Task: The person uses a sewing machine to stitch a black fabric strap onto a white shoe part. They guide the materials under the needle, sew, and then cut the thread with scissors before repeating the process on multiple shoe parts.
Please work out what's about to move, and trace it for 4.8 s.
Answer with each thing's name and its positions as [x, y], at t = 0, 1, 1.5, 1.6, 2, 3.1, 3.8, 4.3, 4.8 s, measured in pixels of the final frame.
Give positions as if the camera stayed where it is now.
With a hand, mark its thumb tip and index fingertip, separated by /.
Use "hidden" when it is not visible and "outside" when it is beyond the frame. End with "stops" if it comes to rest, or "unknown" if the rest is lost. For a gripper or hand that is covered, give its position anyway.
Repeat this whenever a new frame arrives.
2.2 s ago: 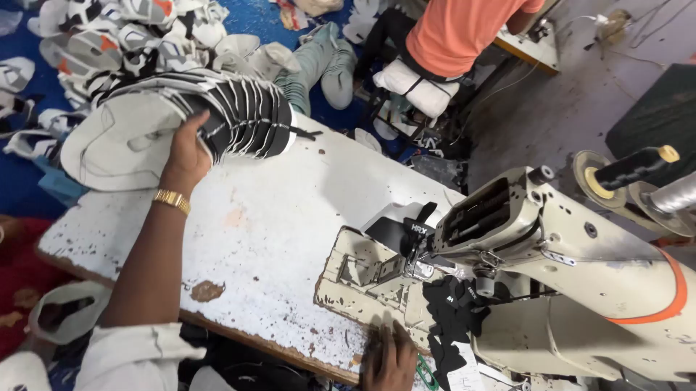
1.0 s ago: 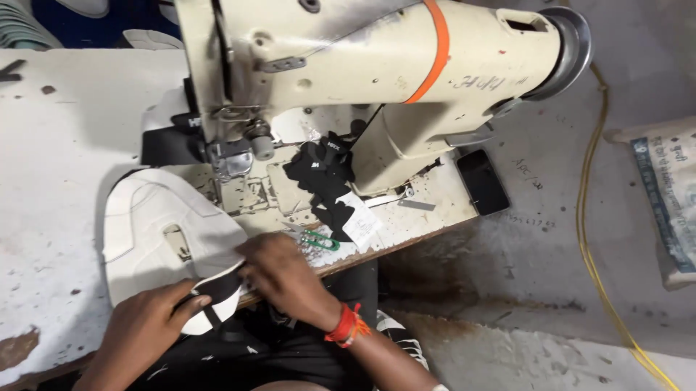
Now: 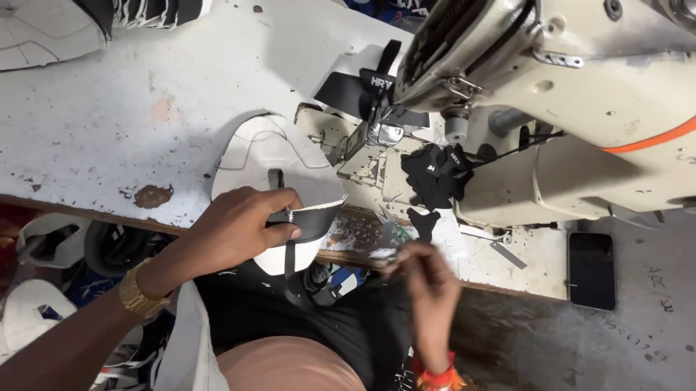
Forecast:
white and black shoe upper: [281, 193] [271, 194] [287, 244] [290, 248] [305, 250] [368, 147] [367, 146] [365, 144] [361, 136]
black HRX logo patch: [387, 258] [289, 254] [288, 260] [293, 267] [300, 269] [363, 152] [365, 147] [365, 145] [361, 129]
left hand: [302, 236]/[294, 214] [292, 237]/[299, 206] [294, 244]/[309, 222] [301, 252]/[318, 234] [312, 248]/[317, 210] [369, 137]/[357, 120] [370, 135]/[367, 115] [364, 130]/[369, 108] [363, 118]/[376, 104]
right hand: [405, 257]/[400, 251] [310, 256]/[312, 249] [310, 292]/[329, 234] [315, 291]/[319, 248] [345, 289]/[315, 270] [410, 193]/[375, 151] [413, 185]/[376, 143] [412, 184]/[383, 145] [393, 185]/[375, 136]

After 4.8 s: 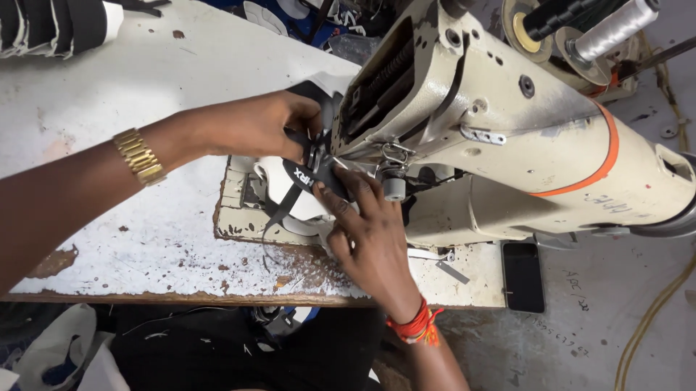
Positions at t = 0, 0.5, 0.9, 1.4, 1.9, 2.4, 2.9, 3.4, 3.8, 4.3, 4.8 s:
white and black shoe upper: [312, 91] [312, 91] [312, 91] [312, 91] [312, 91] [312, 91] [312, 91] [312, 91] [312, 91] [208, 163] [233, 185]
white and black shoe upper: [304, 182] [301, 176] [299, 176] [293, 185] [287, 192] [281, 202] [293, 221] [304, 218] [305, 215] [290, 243] [290, 243]
black HRX logo patch: [303, 176] [298, 165] [298, 160] [293, 167] [290, 170] [287, 175] [303, 188] [308, 185] [306, 185] [296, 215] [296, 215]
green thread snips: [354, 273] [354, 273] [354, 273] [354, 273] [354, 273] [354, 273] [354, 273] [354, 273] [359, 267] [376, 277] [292, 231]
left hand: [306, 163]/[318, 148] [313, 150]/[308, 130] [314, 147]/[308, 119] [301, 149]/[305, 135] [286, 149]/[286, 132] [281, 156]/[277, 126] [303, 192]/[306, 165] [308, 191]/[301, 160] [305, 199]/[289, 160] [228, 198]/[225, 180] [253, 223]/[228, 191]
right hand: [340, 232]/[318, 186] [302, 235]/[308, 178] [301, 226]/[306, 176] [321, 230]/[313, 190] [337, 211]/[324, 184] [348, 211]/[326, 179] [361, 213]/[334, 161] [362, 203]/[339, 161] [352, 271]/[367, 259] [371, 282]/[383, 268] [307, 255]/[307, 219]

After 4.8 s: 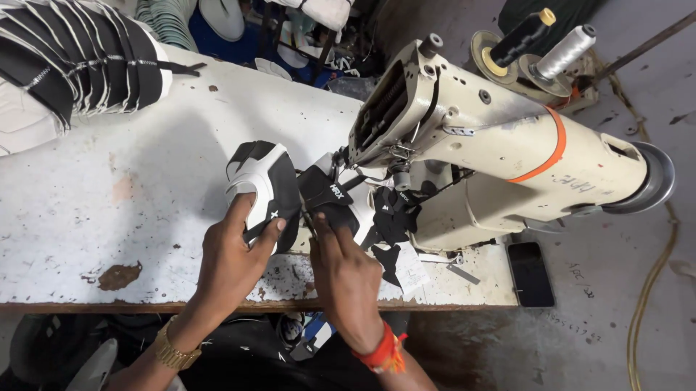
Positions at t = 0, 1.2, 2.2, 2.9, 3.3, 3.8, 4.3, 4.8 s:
white and black shoe upper: [335, 204] [339, 213] [318, 215] [318, 211] [318, 214] [322, 217] [323, 217] [327, 215]
black HRX logo patch: [337, 191] [330, 195] [315, 191] [314, 188] [314, 192] stops
green thread snips: [312, 226] [355, 271] stops
left hand: [281, 220]/[259, 197] [316, 211]/[324, 175] [314, 202]/[317, 185] stops
right hand: [326, 245]/[324, 214] [386, 239]/[383, 233] [343, 207]/[342, 195] [336, 197]/[338, 188] [341, 199]/[340, 196] [346, 202]/[344, 200] [349, 200]/[346, 201] [354, 194]/[352, 191]

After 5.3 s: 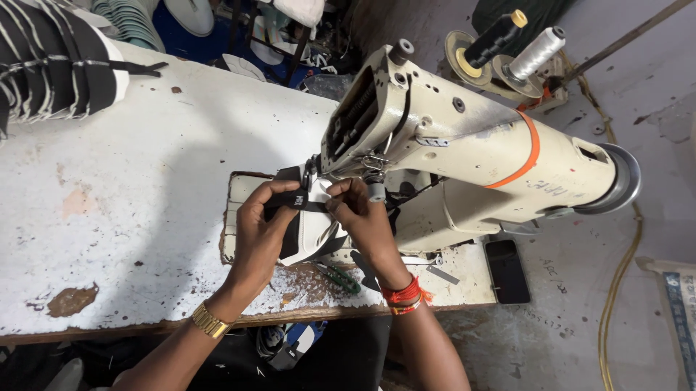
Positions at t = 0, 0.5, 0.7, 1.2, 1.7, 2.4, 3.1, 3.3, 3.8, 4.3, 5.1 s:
white and black shoe upper: [308, 222] [307, 214] [307, 213] [306, 210] [304, 208] [303, 201] [299, 197] [296, 195] [292, 195] [287, 201] [276, 206]
black HRX logo patch: [299, 200] [305, 196] [305, 192] [303, 190] [302, 191] [301, 180] [300, 177] [298, 172] [292, 164] [288, 167] [285, 198]
left hand: [297, 205]/[299, 189] [303, 197]/[301, 192] [304, 195]/[303, 192] [301, 192]/[299, 187] [298, 183]/[297, 186] [296, 180]/[292, 175] [299, 181]/[295, 168] [295, 177]/[293, 164] [287, 175]/[283, 161] [280, 175]/[271, 152] [286, 197]/[279, 160]
right hand: [328, 205]/[331, 195] [326, 201]/[328, 182] [328, 198]/[329, 179] [324, 194]/[327, 176] [325, 188]/[323, 178] [323, 182]/[324, 175] [308, 222]/[306, 203] [314, 217]/[310, 196] [317, 213]/[310, 188] [316, 216]/[308, 192] [316, 225]/[310, 203]

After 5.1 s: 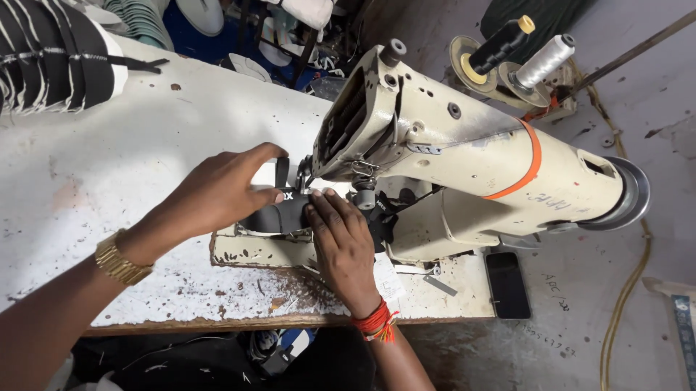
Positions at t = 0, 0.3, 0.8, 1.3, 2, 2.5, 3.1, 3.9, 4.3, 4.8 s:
white and black shoe upper: [277, 204] [275, 206] [279, 207] [282, 201] [289, 176] [291, 162] [280, 159] stops
white and black shoe upper: hidden hidden hidden hidden hidden hidden outside outside outside [238, 254]
black HRX logo patch: [287, 197] [285, 199] [285, 196] [291, 186] [295, 171] [300, 154] [273, 161] stops
left hand: [287, 196]/[283, 158] [282, 201]/[275, 168] [275, 204]/[263, 176] [283, 191]/[272, 161] [290, 160]/[295, 133] [295, 153]/[297, 114] outside [42, 114]/[33, 104] [91, 185]/[74, 183] [220, 327]/[211, 310]
right hand: [315, 226]/[311, 203] [318, 224]/[310, 202] [327, 206]/[310, 182] [332, 210]/[316, 179] [328, 216]/[320, 182] [325, 215]/[325, 178] [329, 287]/[328, 265] [334, 276]/[334, 258] [331, 278]/[331, 257] [254, 310]/[264, 300]

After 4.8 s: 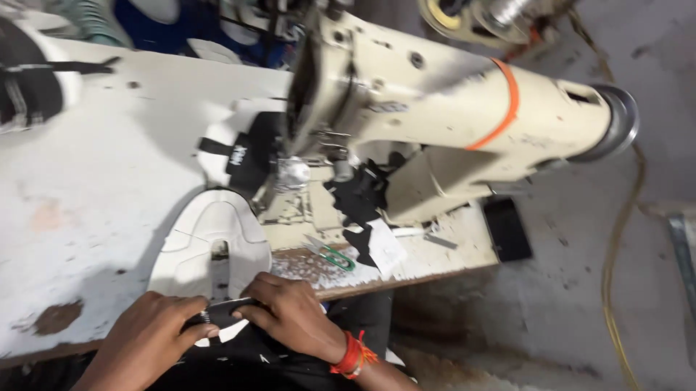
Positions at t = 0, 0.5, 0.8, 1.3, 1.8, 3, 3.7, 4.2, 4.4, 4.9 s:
white and black shoe upper: [212, 261] [201, 248] [205, 246] [196, 249] [190, 271] [185, 266] [241, 306] [253, 276] [252, 234] [255, 191]
black HRX logo patch: hidden [348, 230] [348, 228] [354, 252] [225, 313] [228, 306] [238, 325] [249, 292] [248, 246] [251, 201]
left hand: [211, 337]/[199, 323] [208, 300]/[193, 295] [211, 295]/[196, 291] [217, 288]/[202, 273] [205, 288]/[210, 264] [218, 291]/[219, 264] [248, 307]/[251, 269] [255, 272]/[240, 238] [257, 228]/[235, 212] [258, 191]/[238, 182]
right hand: [239, 315]/[249, 302] [348, 246]/[352, 233] [351, 242]/[355, 221] [364, 249]/[363, 236] [243, 305]/[239, 296] [243, 300]/[245, 292] [289, 328]/[257, 325] [307, 304]/[267, 287] [305, 267]/[264, 242] [303, 222]/[265, 197]

